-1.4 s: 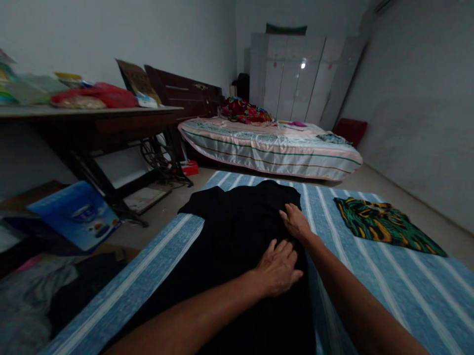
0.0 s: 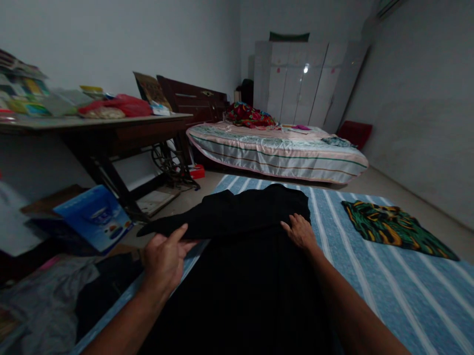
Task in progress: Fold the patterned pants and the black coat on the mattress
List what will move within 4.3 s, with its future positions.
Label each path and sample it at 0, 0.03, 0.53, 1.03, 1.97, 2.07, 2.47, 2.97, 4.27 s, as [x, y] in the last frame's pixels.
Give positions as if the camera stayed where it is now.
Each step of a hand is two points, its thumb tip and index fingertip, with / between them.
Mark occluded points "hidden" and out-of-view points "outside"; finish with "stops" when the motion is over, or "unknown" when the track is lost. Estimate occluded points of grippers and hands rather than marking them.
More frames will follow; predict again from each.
black coat: [248, 261] [248, 261] [253, 257] [254, 250] [255, 253] [253, 256] [254, 257] [253, 257] [251, 251]

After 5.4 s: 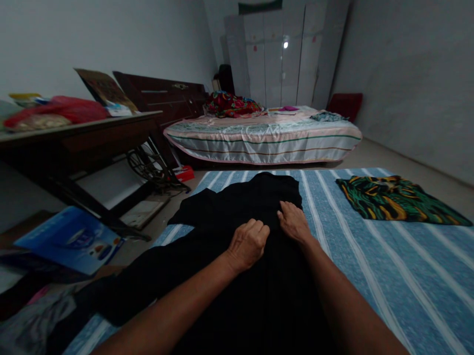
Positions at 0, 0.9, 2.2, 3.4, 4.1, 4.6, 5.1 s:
black coat: [250, 272] [251, 254] [264, 247] [262, 248] [262, 250] [246, 250] [240, 262]
left hand: [262, 233]/[264, 237] [270, 209]/[274, 208] [295, 191]/[301, 191] [298, 186]/[304, 186] [297, 191]/[302, 192] [287, 191]/[291, 191] [152, 257]/[147, 263]
right hand: [279, 211]/[281, 202] [268, 222]/[280, 205] [269, 218]/[277, 203] [271, 216]/[277, 202] [269, 217]/[278, 203] [267, 219]/[278, 207] [268, 223]/[279, 211]

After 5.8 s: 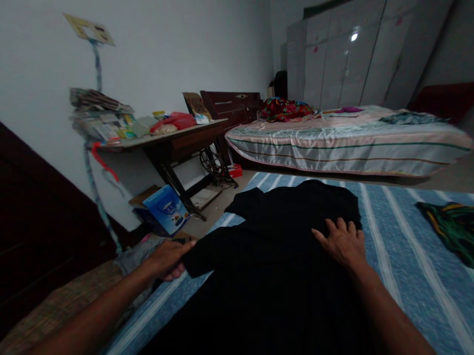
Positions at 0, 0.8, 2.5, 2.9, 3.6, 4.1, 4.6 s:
black coat: [278, 261] [278, 262] [282, 258] [281, 257] [283, 255] [278, 245] [284, 256]

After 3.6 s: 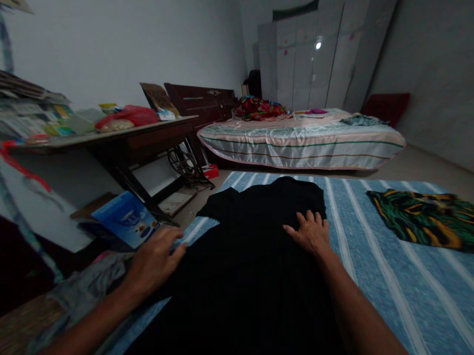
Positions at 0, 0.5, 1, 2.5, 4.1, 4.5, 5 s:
black coat: [258, 256] [254, 247] [260, 257] [259, 258] [255, 264] stops
left hand: [188, 245]/[188, 242] [279, 249]/[282, 249] [286, 217]/[290, 216] [272, 210]/[271, 206] [165, 255]/[160, 256] [166, 254]/[164, 249] [163, 263]/[162, 259]

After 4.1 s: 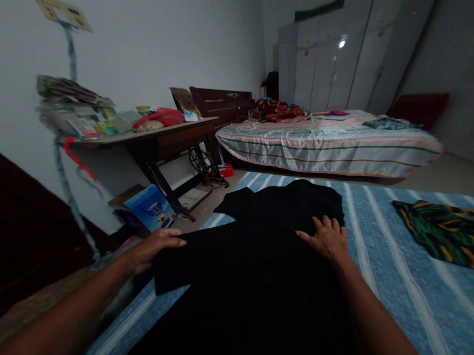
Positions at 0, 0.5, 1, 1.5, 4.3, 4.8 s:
black coat: [268, 261] [267, 261] [267, 260] [267, 261] [274, 271] [281, 265]
left hand: [189, 243]/[184, 243] [189, 242]/[187, 238] [187, 250]/[185, 247] [182, 261]/[182, 253] unknown
right hand: [299, 231]/[314, 219] [298, 230]/[314, 218] [298, 230]/[314, 219] [298, 230]/[314, 219] [319, 227]/[318, 218] [322, 228]/[321, 219]

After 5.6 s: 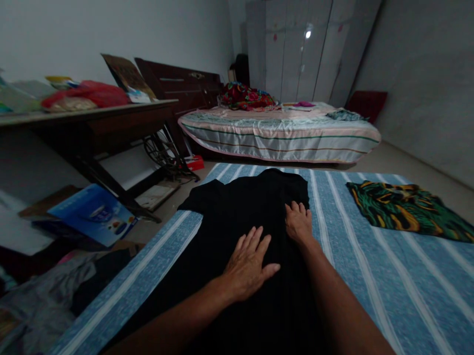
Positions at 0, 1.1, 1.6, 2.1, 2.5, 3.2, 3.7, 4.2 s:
black coat: [241, 242] [253, 251] [253, 249] [253, 257] [242, 255] [238, 259] [219, 314] outside
left hand: [277, 267]/[270, 239] [281, 211]/[284, 207] [284, 201]/[285, 195] [286, 214]/[286, 206] [295, 263]/[287, 235] [298, 266]/[288, 236] [291, 269]/[285, 243] outside
right hand: [286, 215]/[285, 205] [283, 211]/[287, 201] [283, 211]/[286, 205] [286, 211]/[288, 204] [284, 210]/[288, 206] [280, 210]/[288, 205] outside unknown

